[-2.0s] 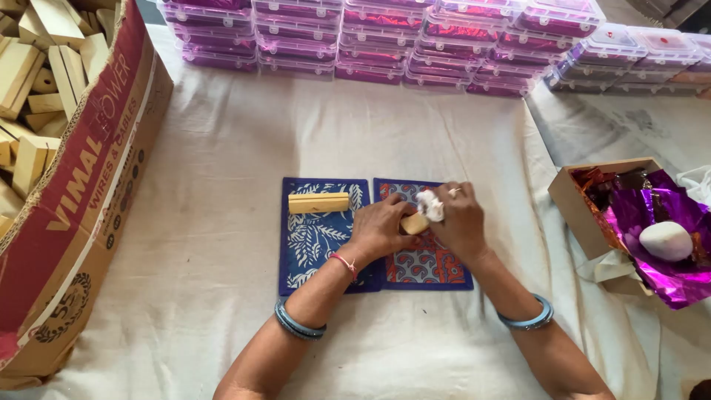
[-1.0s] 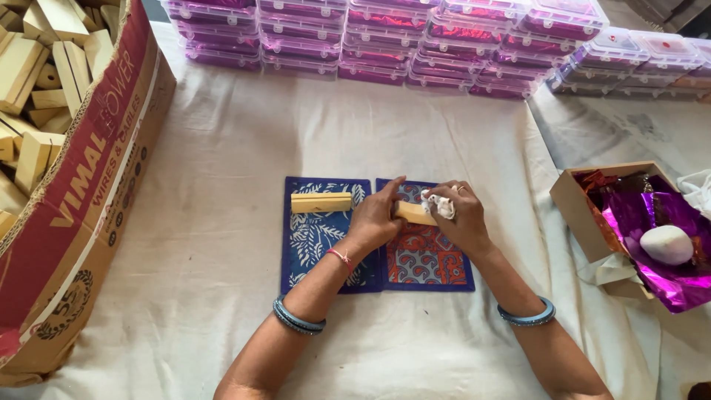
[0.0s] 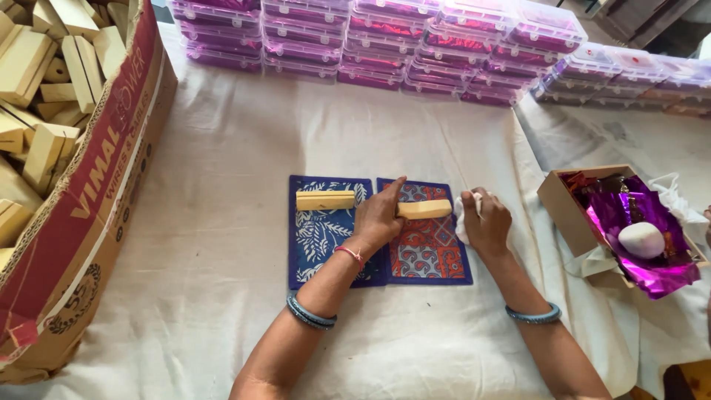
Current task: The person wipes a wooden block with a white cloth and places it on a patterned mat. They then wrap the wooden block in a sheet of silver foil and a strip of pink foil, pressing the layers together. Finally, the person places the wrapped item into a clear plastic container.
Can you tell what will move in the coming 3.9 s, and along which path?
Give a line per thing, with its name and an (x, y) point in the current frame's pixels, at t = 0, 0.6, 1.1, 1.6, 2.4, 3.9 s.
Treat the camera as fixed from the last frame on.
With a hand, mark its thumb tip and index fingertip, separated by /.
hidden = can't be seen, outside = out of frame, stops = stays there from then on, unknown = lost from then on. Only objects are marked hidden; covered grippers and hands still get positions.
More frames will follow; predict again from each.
white cloth: (465, 216) (472, 226) (451, 235) (431, 203) (445, 209) (451, 203)
left hand: (402, 220)/(404, 174) (401, 218)/(404, 177) (399, 218)/(403, 177) (400, 219)/(402, 175) (416, 227)/(409, 207) (400, 217)/(401, 196)
right hand: (465, 194)/(469, 196) (472, 240)/(475, 209) (448, 244)/(453, 212) (436, 204)/(436, 188) (443, 207)/(447, 197) (443, 200)/(451, 193)

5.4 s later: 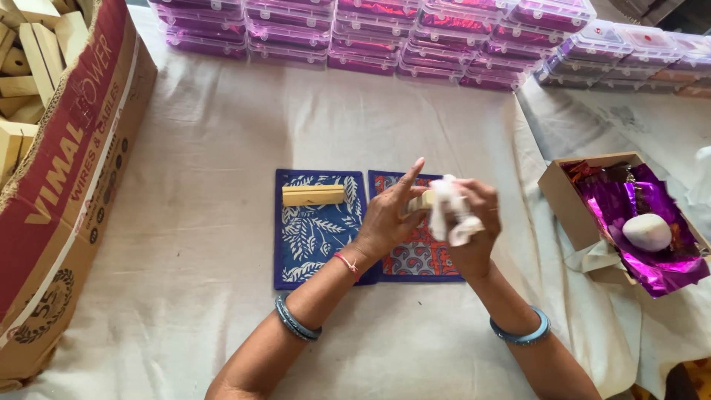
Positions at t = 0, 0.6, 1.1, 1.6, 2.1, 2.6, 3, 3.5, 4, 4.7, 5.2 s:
curved wooden block: (422, 202) (425, 204) (402, 193) (391, 184) (419, 196) (389, 164) (397, 187) (411, 197) stops
grooved rectangular wooden block: (313, 196) (313, 196) (313, 196) (313, 196) (313, 196) (313, 196) (313, 196) (313, 196) (313, 196) (337, 195) (346, 193)
white cloth: (452, 211) (459, 200) (424, 214) (441, 217) (450, 194) (481, 195) (535, 188) (572, 183) (566, 184) (541, 190) (581, 186)
left hand: (430, 214)/(419, 156) (431, 218)/(429, 162) (409, 189)/(402, 159) (379, 169)/(376, 169) (416, 197)/(408, 203) (386, 166)/(376, 162) (393, 181)/(392, 177) (401, 174)/(395, 163) (395, 204)/(396, 181) (337, 202)/(342, 185) (350, 204)/(352, 183)
right hand: (443, 200)/(457, 188) (450, 190)/(453, 183) (416, 204)/(415, 194) (403, 217)/(431, 192) (434, 191)/(446, 179) (440, 189)/(451, 182) (461, 180)/(464, 173) (463, 181)/(470, 171) (461, 180)/(467, 171) (456, 180)/(460, 172) (493, 182)/(505, 165)

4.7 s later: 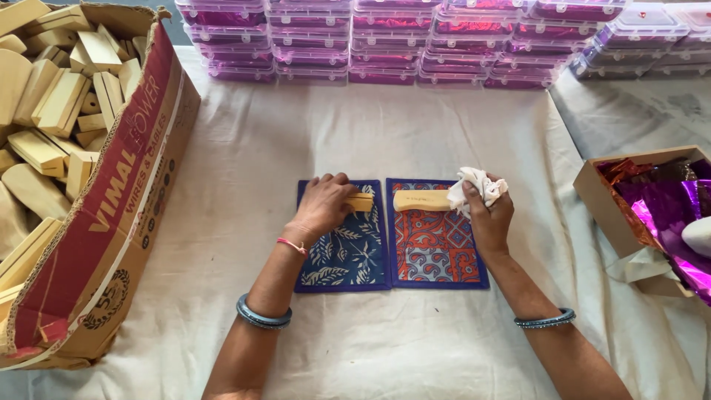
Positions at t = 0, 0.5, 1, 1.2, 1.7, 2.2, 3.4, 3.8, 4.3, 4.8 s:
white cloth: (475, 190) (516, 184) (502, 193) (527, 198) (549, 230) stops
left hand: (351, 210)/(356, 193) (362, 211)/(364, 191) (360, 211)/(360, 191) (361, 211)/(360, 190) (359, 211)/(359, 190) (358, 210)/(358, 189) (355, 215)/(357, 194) (345, 199)/(341, 180) (306, 259)/(310, 231) (85, 344)/(68, 286)
right hand: (468, 183)/(474, 175) (510, 183)/(521, 165) (521, 197)/(533, 167) (544, 207)/(558, 178) (508, 199)/(521, 188) (525, 184)/(538, 172) (437, 216)/(430, 192) (431, 219)/(433, 193) (435, 221)/(439, 193) (430, 229)/(438, 197)

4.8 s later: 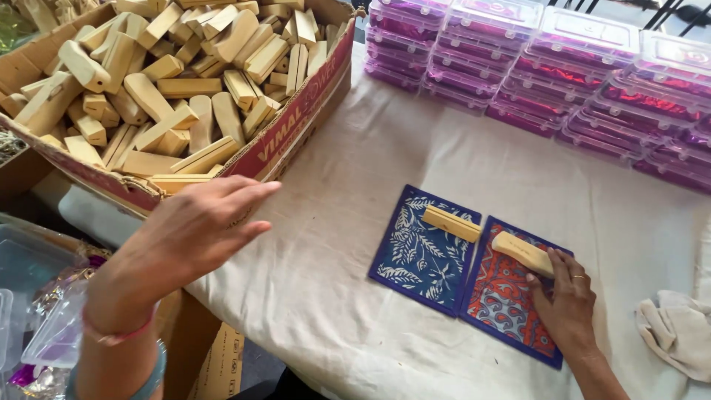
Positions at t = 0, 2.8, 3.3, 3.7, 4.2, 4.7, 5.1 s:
clear hinged plastic container: (58, 328) (136, 303) (127, 298) (125, 304) (122, 315) (86, 299) outside
left hand: (271, 229)/(273, 185) (133, 301)/(150, 274) unknown
right hand: (531, 277)/(553, 250) (510, 259)/(525, 234) (515, 259)/(528, 234) (516, 257)/(529, 231) (518, 257)/(530, 230) (521, 253)/(531, 227) (523, 252)/(535, 227)

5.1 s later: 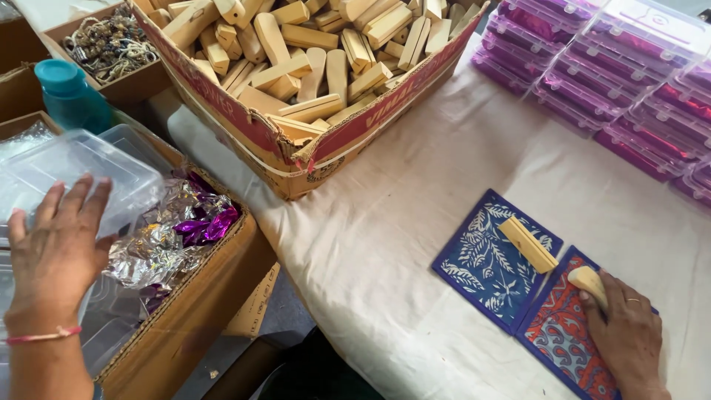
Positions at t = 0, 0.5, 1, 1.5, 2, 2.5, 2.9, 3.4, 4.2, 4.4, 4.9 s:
curved wooden block: (590, 286) (593, 287) (592, 290) (610, 301) stops
silver foil sheet with pink backing: (150, 247) (176, 238) (165, 193) (400, 285) (420, 288) (414, 290) (397, 294) (397, 292) (516, 269) (535, 266) (536, 268)
clear hinged plastic container: (78, 187) (65, 182) (65, 182) (65, 182) (65, 182) (65, 182) (167, 203) (190, 238) (222, 217) stops
crumpled pink foil piece: (207, 220) (207, 220) (207, 220) (207, 220) (192, 130) (176, 149) (167, 207) (167, 207) (167, 207) (167, 207) hidden
left hand: (122, 239)/(108, 182) (168, 285)/(172, 236) (150, 242)/(167, 210) (359, 317)/(376, 280) (197, 146)/(186, 121) (166, 141)/(158, 132) (217, 257)/(220, 252) (229, 279)/(222, 244) (497, 273)/(494, 203) (498, 235)/(504, 209) (476, 240)/(497, 221)
right hand: (584, 296)/(605, 274) (587, 296)/(609, 277) (587, 299)/(608, 278) (416, 311)/(434, 257) (463, 257)/(455, 247) (455, 266)/(448, 253) (446, 273)/(435, 260) (445, 273)/(434, 262) (565, 294)/(562, 280) (590, 302)/(598, 286) (595, 309)/(619, 296)

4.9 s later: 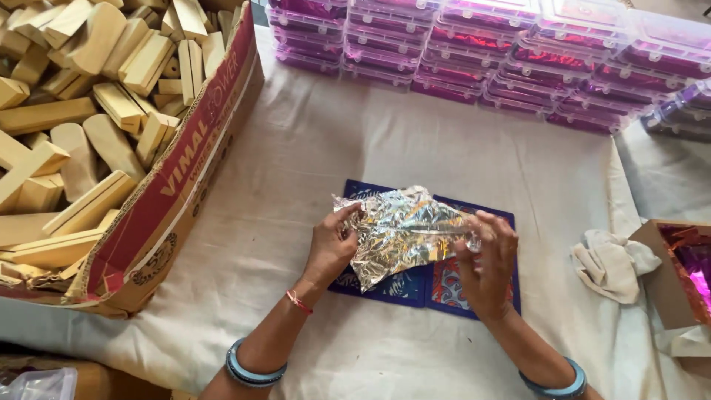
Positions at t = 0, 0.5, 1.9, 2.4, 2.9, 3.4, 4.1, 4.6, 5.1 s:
curved wooden block: (471, 224) (471, 224) (471, 224) (466, 217) (564, 230) stops
grooved rectangular wooden block: hidden hidden hidden hidden hidden (388, 211) (465, 204) (517, 228) (517, 228)
silver foil sheet with pink backing: (402, 233) (414, 230) (391, 261) (392, 266) (389, 268) (385, 270) (385, 264) (404, 250) (396, 251)
left hand: (353, 229)/(361, 202) (375, 238)/(366, 209) (396, 257)/(404, 226) (399, 274)/(397, 236) (397, 276)/(396, 235) (395, 274)/(389, 238) (396, 274)/(394, 234) (415, 264)/(403, 217) (387, 281)/(387, 231)
right hand: (461, 240)/(471, 220) (431, 259)/(427, 224) (406, 307)/(385, 281) (464, 231)/(468, 206) (467, 212)/(473, 192) (392, 228)/(380, 193) (478, 220)/(489, 210) (403, 234)/(411, 205) (397, 245)/(412, 203)

